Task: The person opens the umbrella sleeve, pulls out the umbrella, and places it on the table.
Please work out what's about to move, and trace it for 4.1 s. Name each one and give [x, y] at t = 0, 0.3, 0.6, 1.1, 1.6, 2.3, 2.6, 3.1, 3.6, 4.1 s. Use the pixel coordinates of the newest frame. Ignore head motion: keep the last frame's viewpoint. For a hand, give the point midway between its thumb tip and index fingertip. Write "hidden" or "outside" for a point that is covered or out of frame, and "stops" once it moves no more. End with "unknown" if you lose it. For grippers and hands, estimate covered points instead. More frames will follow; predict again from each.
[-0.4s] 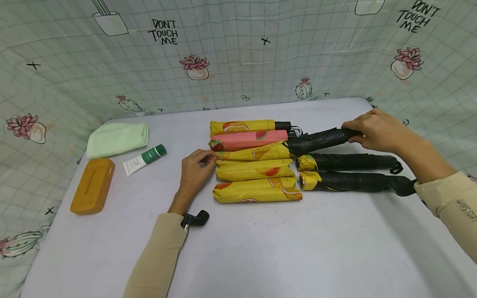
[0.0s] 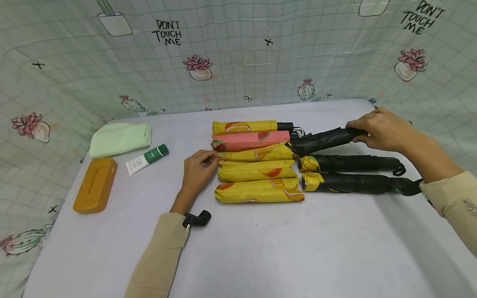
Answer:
black folded umbrella with orange-print yellow tip: [322, 141] [329, 139] [331, 138] [338, 139] [342, 140] [349, 142] [348, 144] [345, 147] stops
left hand: [221, 157] [221, 158] [221, 157] [221, 158] [220, 158] [220, 158] [220, 158] [220, 157] [217, 151] [217, 137]
right hand: [350, 137] [354, 137] [356, 135] [366, 136] [374, 137] [382, 139] [379, 142] [376, 147] [375, 145] [341, 136]

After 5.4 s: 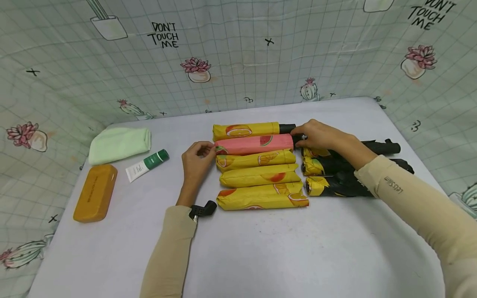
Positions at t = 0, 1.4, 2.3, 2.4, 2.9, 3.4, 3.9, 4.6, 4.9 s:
black folded umbrella with pink tip: [261, 144] [278, 140] [299, 136] [301, 135] [306, 135] [310, 134] [313, 133] [321, 132] [325, 131]
right hand: [293, 141] [308, 135] [322, 132] [324, 132] [332, 130] [337, 129] [342, 127] [352, 126] [355, 124]

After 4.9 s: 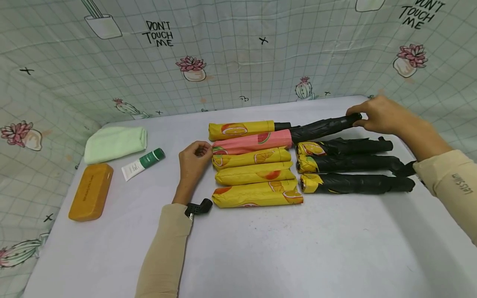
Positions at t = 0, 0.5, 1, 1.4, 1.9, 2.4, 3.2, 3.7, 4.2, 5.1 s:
black folded umbrella with pink tip: [319, 129] [323, 128] [327, 127] [331, 127] [335, 126] [339, 127] [345, 130] [344, 133] [343, 133] [342, 130]
right hand: [349, 122] [354, 121] [358, 119] [363, 119] [367, 118] [377, 118] [384, 123] [380, 132] [376, 130] [307, 122]

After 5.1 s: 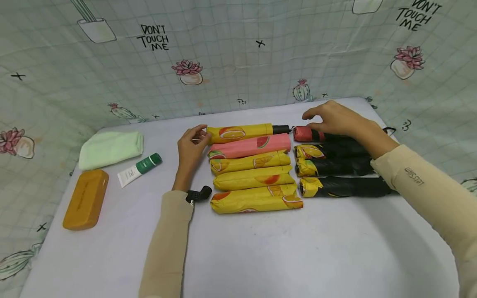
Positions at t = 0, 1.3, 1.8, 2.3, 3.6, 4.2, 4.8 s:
black folded umbrella with plain yellow tip: [250, 132] [253, 130] [255, 130] [260, 127] [280, 121] [284, 120] [290, 117]
right hand: [306, 125] [281, 132] [285, 130] [291, 126] [309, 118] [314, 115] [323, 108]

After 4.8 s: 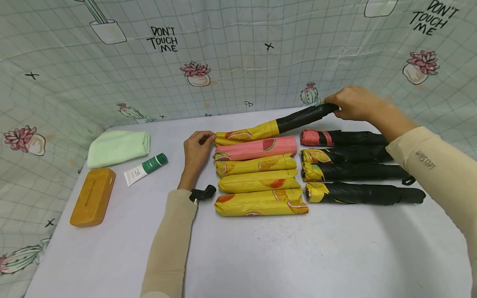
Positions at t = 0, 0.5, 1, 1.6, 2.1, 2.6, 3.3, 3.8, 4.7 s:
black folded umbrella with plain yellow tip: [297, 120] [305, 118] [311, 114] [326, 113] [335, 112] [344, 115] [344, 120] [343, 123] hidden
right hand: [331, 112] [339, 109] [343, 104] [362, 102] [374, 103] [382, 109] [381, 118] [379, 124] unknown

